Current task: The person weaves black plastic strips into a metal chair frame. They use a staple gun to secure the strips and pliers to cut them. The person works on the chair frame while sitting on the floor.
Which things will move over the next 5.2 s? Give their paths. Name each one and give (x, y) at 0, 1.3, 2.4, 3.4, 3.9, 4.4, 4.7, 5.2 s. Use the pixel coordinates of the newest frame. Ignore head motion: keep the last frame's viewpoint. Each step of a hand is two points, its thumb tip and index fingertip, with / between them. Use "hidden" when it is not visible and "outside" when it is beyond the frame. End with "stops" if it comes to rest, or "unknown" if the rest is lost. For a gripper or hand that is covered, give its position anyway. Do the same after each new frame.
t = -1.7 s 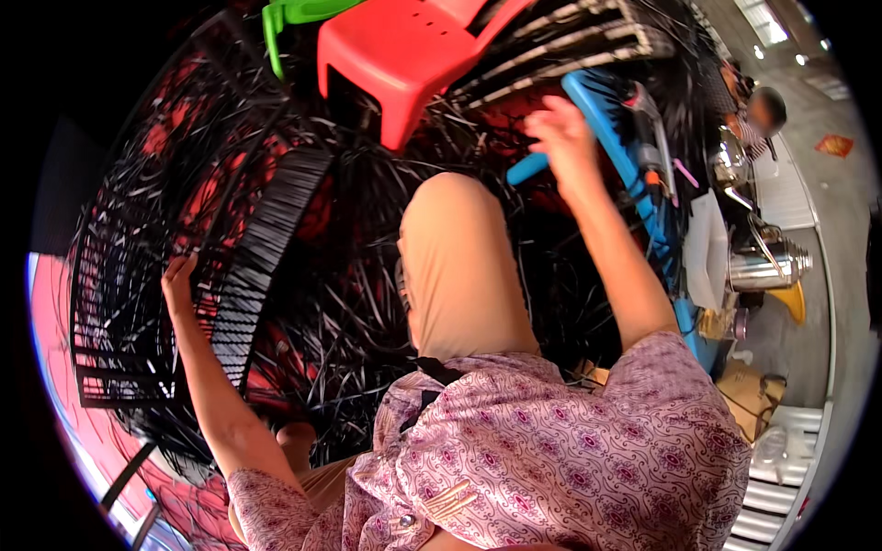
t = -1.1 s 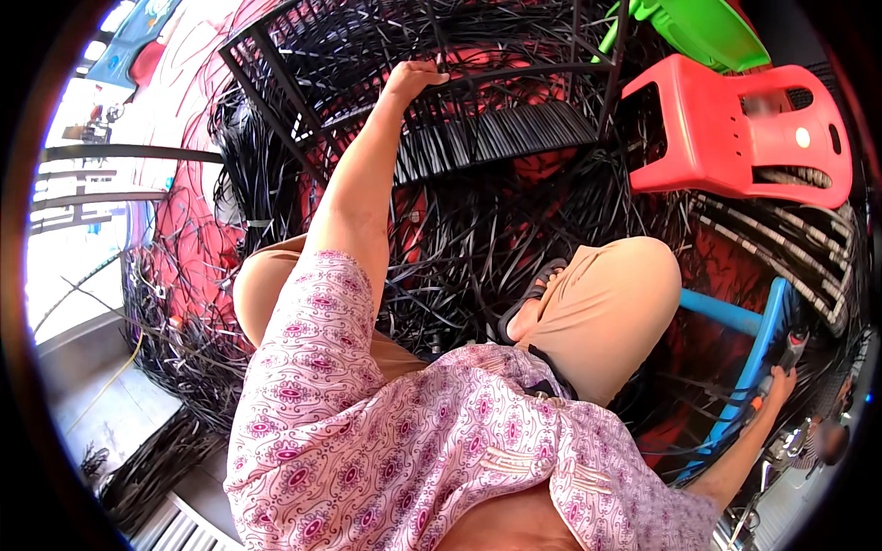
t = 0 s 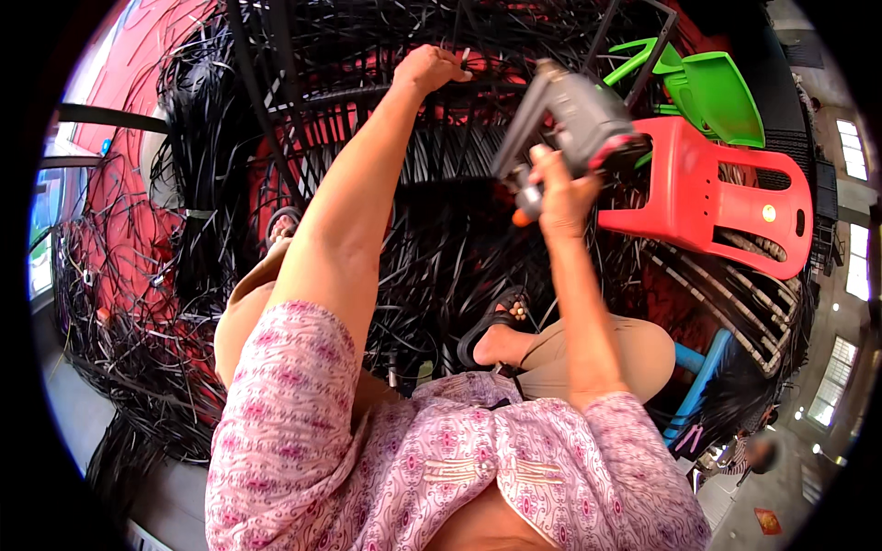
black metal chair frame with woven strips: (444, 103) (435, 103) (476, 95) (467, 107) (466, 116) (481, 159) (448, 169) (448, 169)
gray pneumatic staple gun: (572, 127) (492, 140) (803, 260) (722, 383) (714, 388) stops
pink-handled cutting pliers: (701, 436) (701, 436) (701, 436) (701, 436) (701, 441) (690, 408) (708, 422) (768, 481)
left hand: (467, 80)/(460, 67) (469, 76)/(459, 65) (447, 111)/(433, 107) (413, 144)/(398, 152) (410, 171)/(412, 156) (443, 225)/(453, 189) (428, 270)/(425, 250) (464, 239)/(463, 240)
right hand: (543, 144)/(553, 145) (468, 163)/(472, 170) (762, 230)/(774, 223) (711, 379)/(717, 380) (717, 410)/(720, 409) (691, 404)/(690, 406) (719, 423)/(708, 420) (754, 488)/(770, 464)

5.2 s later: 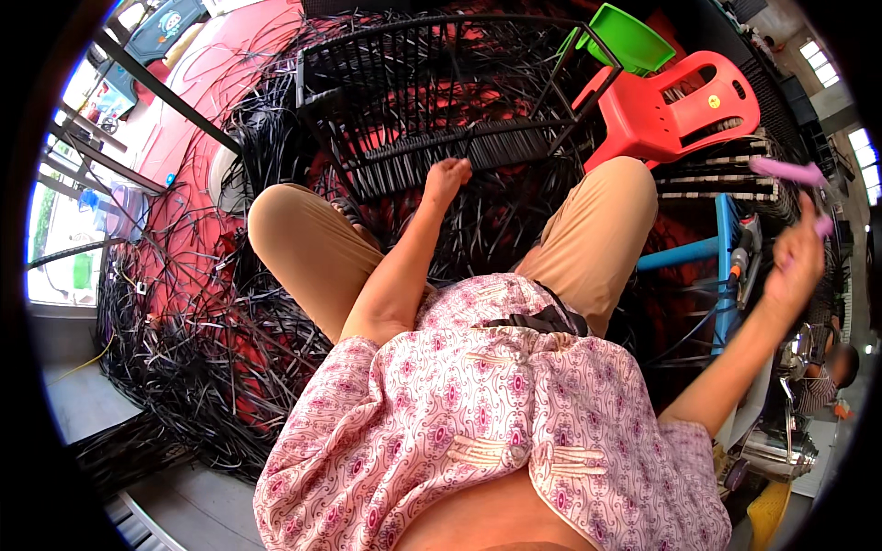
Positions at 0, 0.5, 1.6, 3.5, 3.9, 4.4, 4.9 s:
black metal chair frame with woven strips: (441, 110) (441, 110) (436, 127) (416, 128) (412, 117) (433, 97) (439, 94)
pink-handled cutting pliers: (799, 182) (505, 143) (514, 123) (481, 94) (660, 108) (776, 308) (765, 314)
left hand: (467, 158)/(469, 168) (476, 120)/(512, 136) (349, 99)/(330, 98) (332, 25)/(316, 34) (316, 43)/(304, 47) (322, 75)/(303, 79) (328, 102)/(313, 102)
right hand: (807, 220)/(803, 195) (502, 164)/(503, 144) (516, 146)/(520, 114) (489, 109)/(480, 75) (639, 128)/(677, 101) (763, 294)/(778, 315) (742, 267)/(770, 279)

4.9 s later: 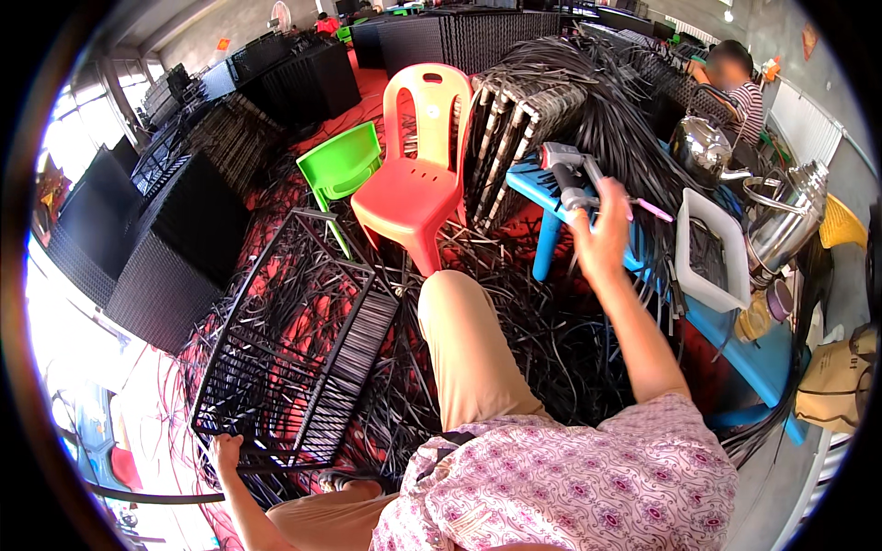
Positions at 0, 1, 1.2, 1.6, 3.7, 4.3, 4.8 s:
black metal chair frame with woven strips: (292, 351) (298, 351) (297, 350) (298, 351) (281, 369) (288, 377) (310, 386)
left hand: (240, 439)/(234, 446) (238, 443)/(233, 450) (240, 448)/(237, 450) (241, 444)/(242, 449) (257, 446)/(256, 452) (254, 447)/(250, 447) (252, 448)/(254, 454)
right hand: (572, 217)/(603, 186) (448, 338)/(457, 297) stops

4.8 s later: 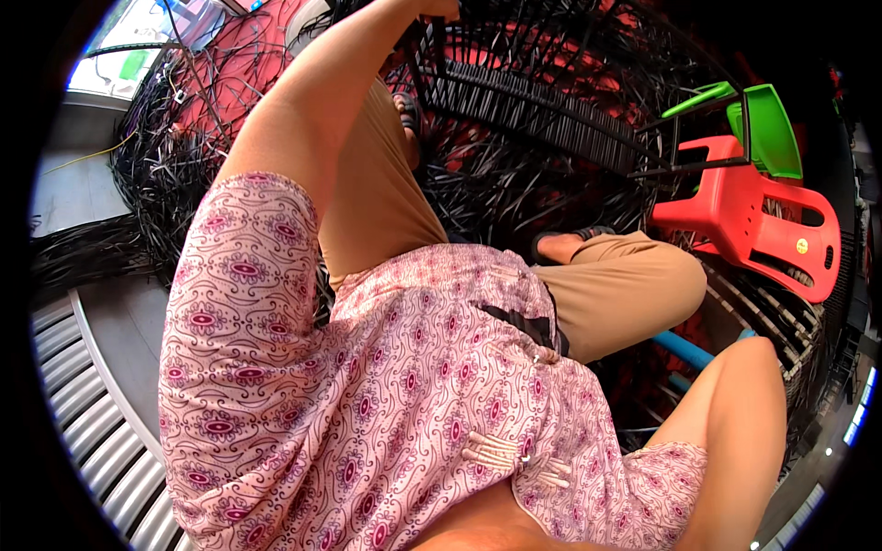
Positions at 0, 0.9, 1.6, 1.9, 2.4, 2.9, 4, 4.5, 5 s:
black metal chair frame with woven strips: (551, 90) (548, 100) (549, 100) (555, 96) (565, 81) (555, 65) (590, 123) (585, 141) (585, 137)
long black plastic strip: hidden hidden hidden hidden hidden hidden (583, 85) (632, 193) (804, 266)
left hand: (440, 17)/(429, 18) (451, 19)/(431, 18) (450, 20)/(431, 20) (446, 24)/(423, 24) (439, 58)/(422, 52) (460, 55)/(424, 51) (528, 69)/(538, 42) (575, 113)/(581, 89) (580, 131)/(573, 103)

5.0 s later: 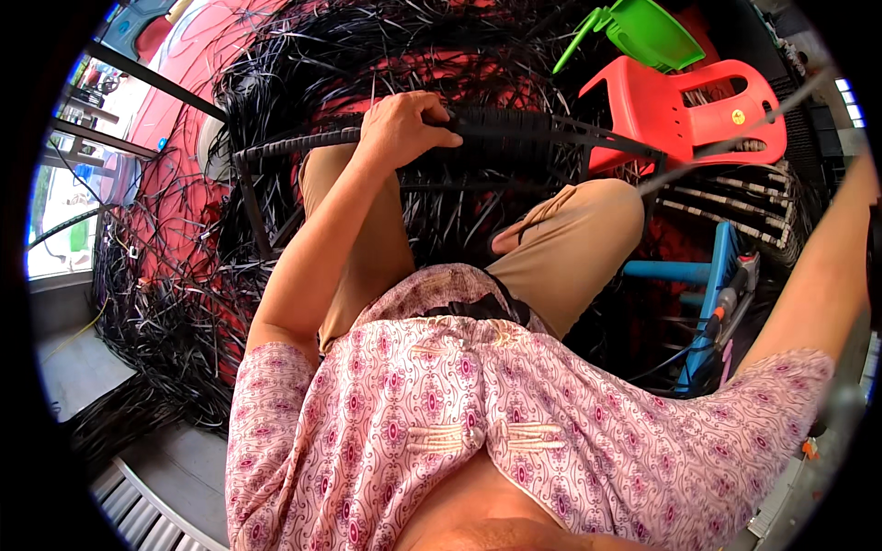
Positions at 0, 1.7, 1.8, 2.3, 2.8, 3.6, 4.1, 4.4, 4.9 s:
black metal chair frame with woven strips: (462, 145) (472, 137) (468, 132) (465, 137) (455, 143) (446, 131) (450, 135) (463, 138) (463, 142)
long black plastic strip: (717, 145) (459, 167) (457, 161) (476, 209) (453, 132) (452, 129) (466, 118) (462, 165) (467, 176)
left hand: (453, 143)/(438, 121) (447, 158)/(450, 140) (445, 157)/(448, 140) (444, 163)/(449, 138) (454, 161)/(443, 140) (450, 163)/(434, 136) (454, 164)/(451, 143) (447, 165)/(446, 147) (447, 168)/(450, 142)

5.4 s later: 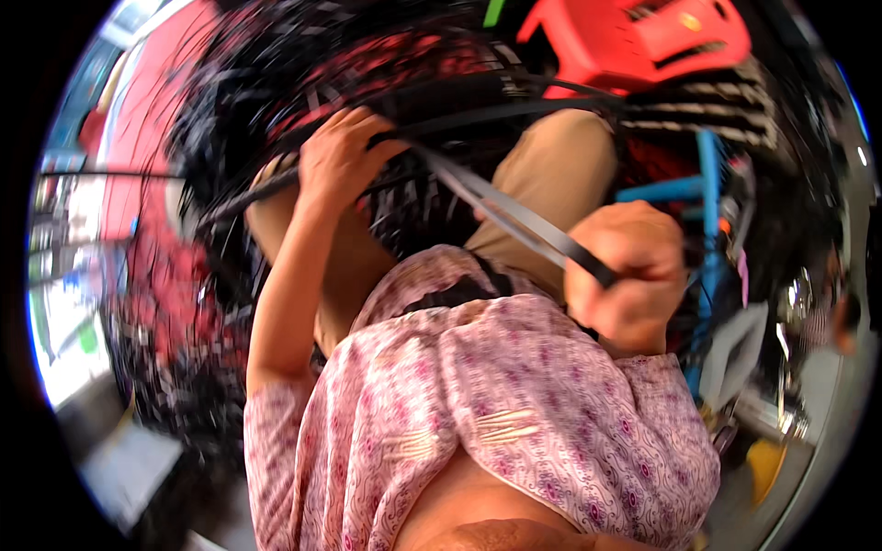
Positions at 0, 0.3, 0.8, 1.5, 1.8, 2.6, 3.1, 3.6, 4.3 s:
black metal chair frame with woven strips: (407, 124) (434, 135) (427, 146) (424, 141) (418, 140) (431, 127) (427, 136) (331, 149) (300, 171)
long black plastic strip: (510, 214) (606, 221) (556, 254) (505, 250) (497, 254) (516, 254) (466, 181) (456, 83) (440, 140)
thin black plastic strip: hidden hidden hidden (763, 263) (771, 250) (759, 230) (614, 201) outside (269, 111)
left hand: (398, 147)/(385, 130) (387, 140)/(378, 126) (379, 136)/(366, 123) (351, 144)/(346, 130) (339, 143)/(343, 129) (345, 144)/(342, 133) (380, 148)/(365, 138) (402, 167)/(382, 161) (406, 165)/(389, 158)
right hand: (586, 328)/(572, 305) (725, 303)/(701, 305) (675, 309)/(670, 323) (758, 268)/(757, 269) (769, 250)/(768, 251) (753, 231)/(750, 232) (508, 255)/(496, 239) outside (286, 103)/(290, 110)

